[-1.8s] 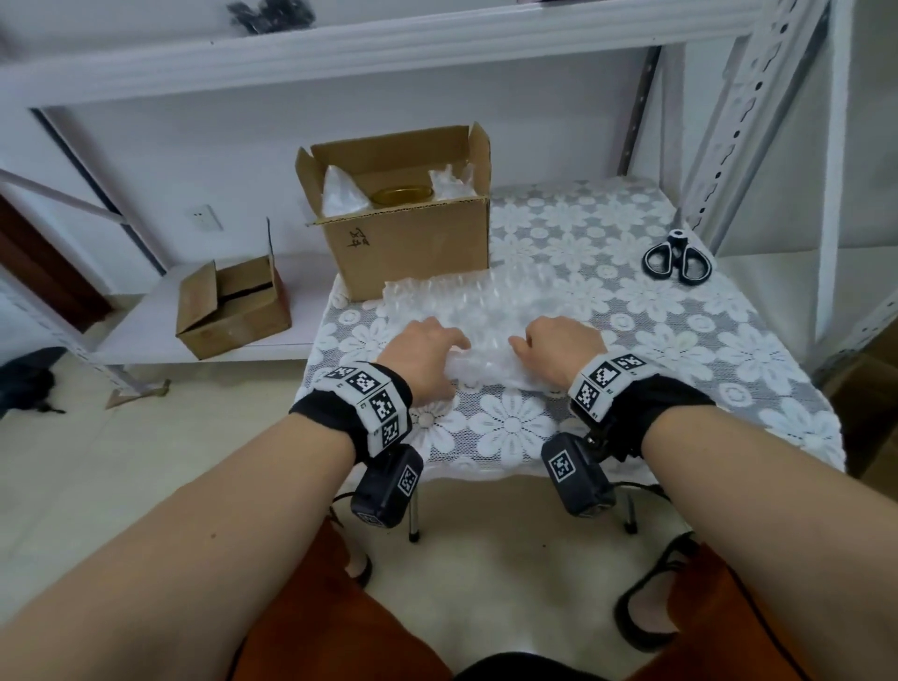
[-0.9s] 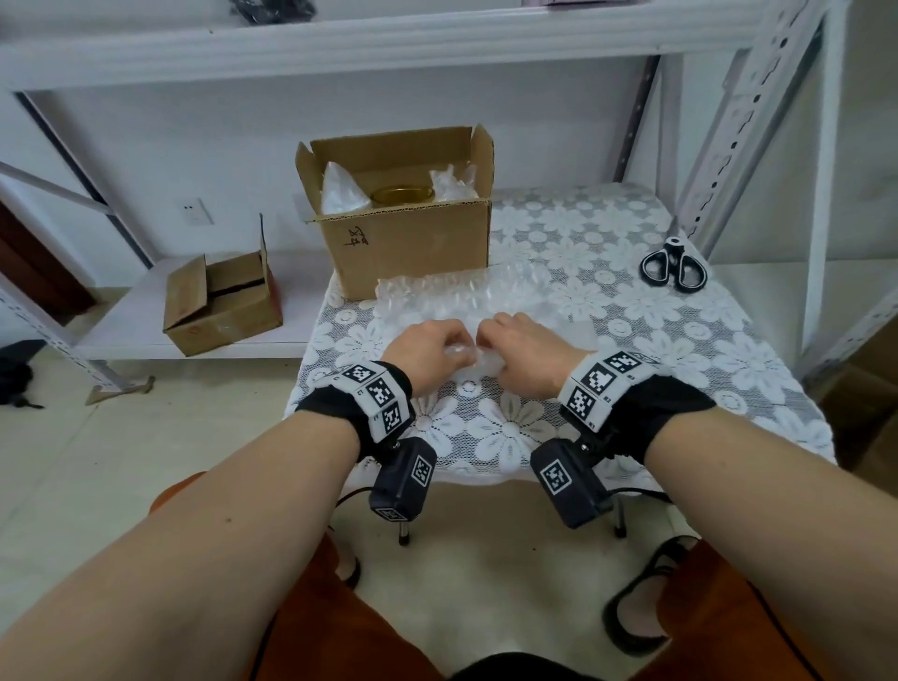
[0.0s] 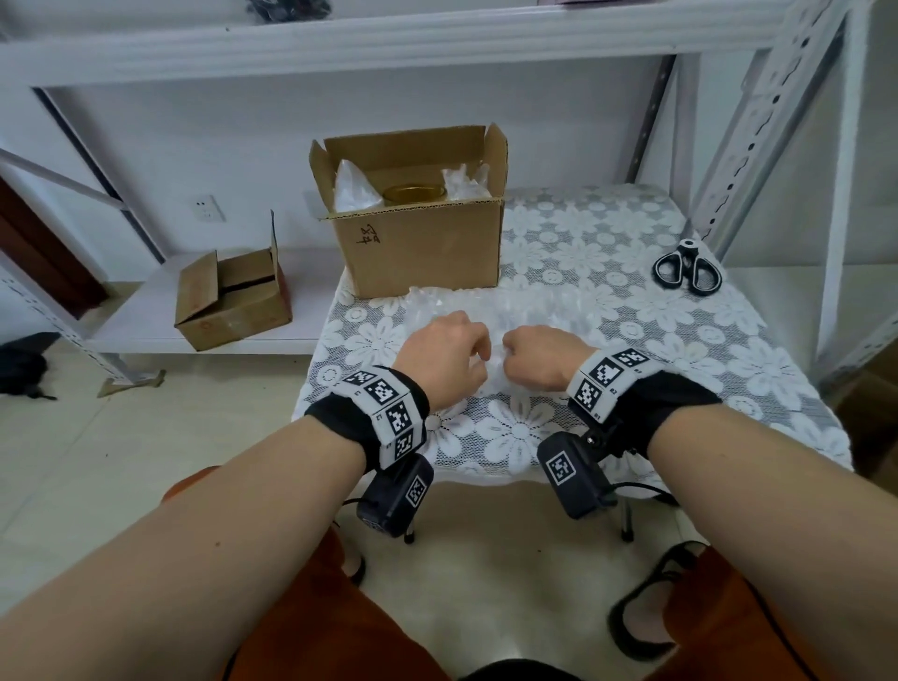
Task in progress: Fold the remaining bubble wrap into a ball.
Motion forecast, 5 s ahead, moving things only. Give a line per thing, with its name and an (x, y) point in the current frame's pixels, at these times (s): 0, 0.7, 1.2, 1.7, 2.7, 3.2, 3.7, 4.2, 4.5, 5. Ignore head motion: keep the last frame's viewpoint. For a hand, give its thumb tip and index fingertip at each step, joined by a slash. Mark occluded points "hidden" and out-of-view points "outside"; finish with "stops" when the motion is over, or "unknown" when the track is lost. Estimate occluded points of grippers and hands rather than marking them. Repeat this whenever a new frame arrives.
clear bubble wrap sheet: (498, 320) (486, 322) (487, 326) (479, 364) (491, 357) (495, 352) (499, 351) (506, 346) (501, 350) (474, 202)
left hand: (481, 356)/(487, 350) (477, 362)/(475, 334) (444, 367)/(475, 333) (439, 368)/(463, 353) (467, 363)/(477, 329) (462, 348)/(476, 320) (463, 381)/(487, 312) (439, 381)/(467, 312) (433, 369)/(451, 338) (406, 222)/(423, 145)
right hand: (511, 358)/(509, 362) (496, 342)/(501, 318) (528, 355)/(495, 329) (508, 361)/(494, 346) (530, 326)/(517, 313) (524, 363)/(507, 328) (532, 348)/(524, 328) (537, 382)/(536, 317) (555, 366)/(541, 332) (520, 226)/(517, 205)

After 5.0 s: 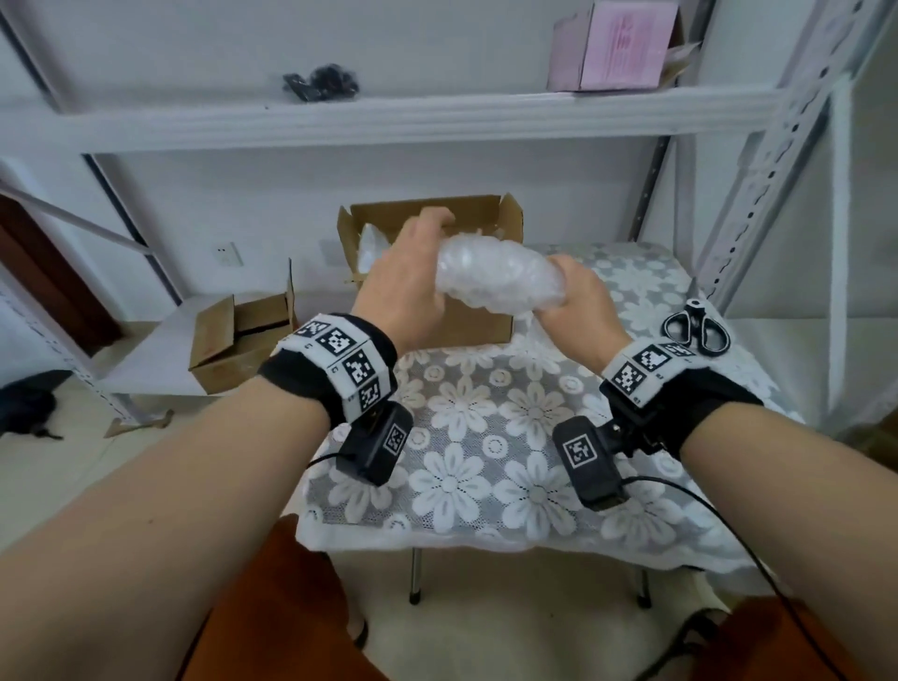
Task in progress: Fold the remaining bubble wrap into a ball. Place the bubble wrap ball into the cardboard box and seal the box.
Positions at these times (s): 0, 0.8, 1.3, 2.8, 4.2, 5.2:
clear bubble wrap sheet: (494, 274) (413, 207) (410, 214) (399, 214) (389, 213) (406, 205)
larger brown cardboard box: (456, 302) (456, 302) (456, 302) (456, 302) (422, 276) (437, 273)
left hand: (430, 292)/(448, 224) (389, 262)/(400, 212) (447, 266)/(444, 234) (453, 261)/(450, 234) (378, 255)/(340, 221) (444, 311)/(425, 238)
right hand: (537, 296)/(534, 276) (478, 242)/(472, 212) (455, 261)/(457, 217) (455, 259)/(458, 246) (408, 294)/(412, 243) (434, 319)/(418, 258)

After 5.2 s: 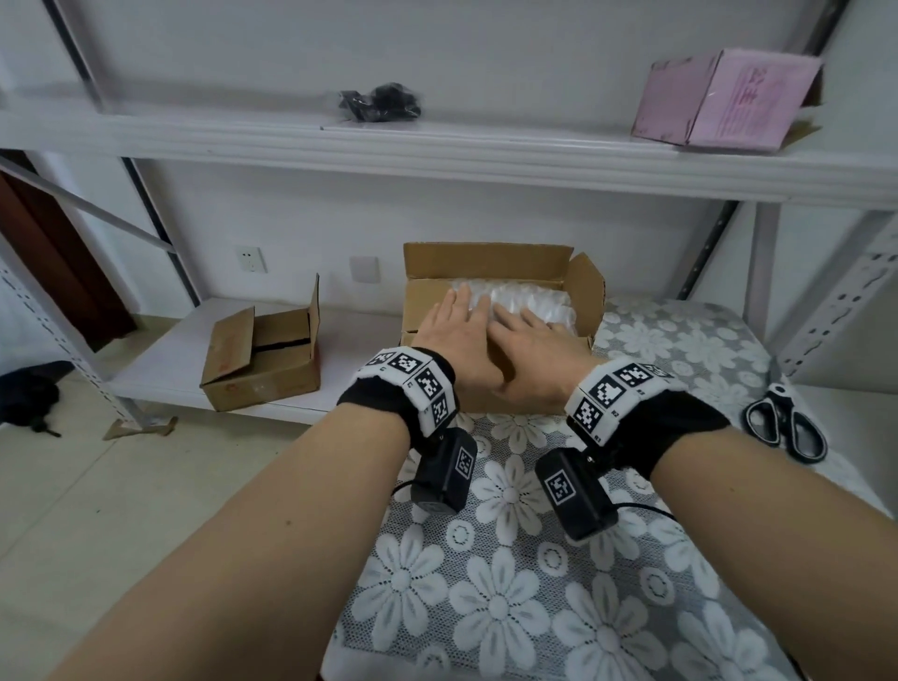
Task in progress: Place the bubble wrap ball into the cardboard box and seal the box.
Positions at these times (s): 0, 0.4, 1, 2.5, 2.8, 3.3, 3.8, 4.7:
left hand: (501, 380)/(484, 290) (514, 349)/(488, 298) (513, 350)/(489, 298) (467, 310)/(445, 259) (480, 298)/(432, 244) (474, 314)/(475, 272) (503, 353)/(483, 290) (505, 373)/(484, 300)
right hand: (489, 391)/(476, 314) (532, 277)/(526, 271) (524, 280)/(514, 271) (553, 316)/(567, 291) (559, 303)/(583, 275) (551, 314)/(570, 266) (549, 317)/(557, 299) (525, 303)/(529, 288)

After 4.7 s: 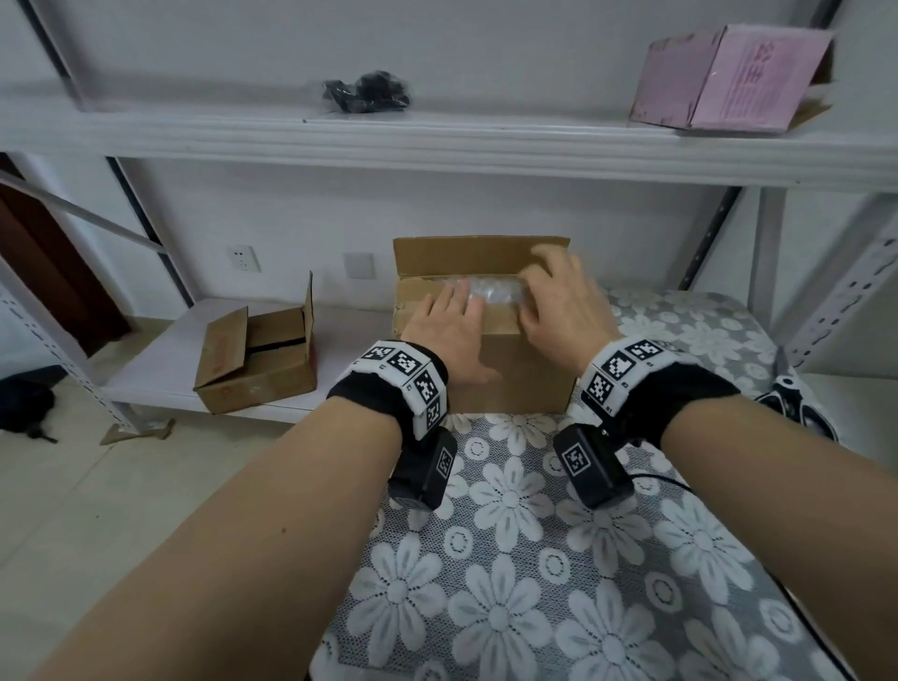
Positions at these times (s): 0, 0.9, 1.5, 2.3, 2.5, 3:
left hand: (503, 373)/(480, 297) (503, 367)/(479, 269) (507, 361)/(477, 281) (511, 361)/(474, 302) stops
right hand: (522, 299)/(527, 284) (511, 295)/(514, 281) (516, 302)/(517, 295) (517, 298)/(521, 309) stops

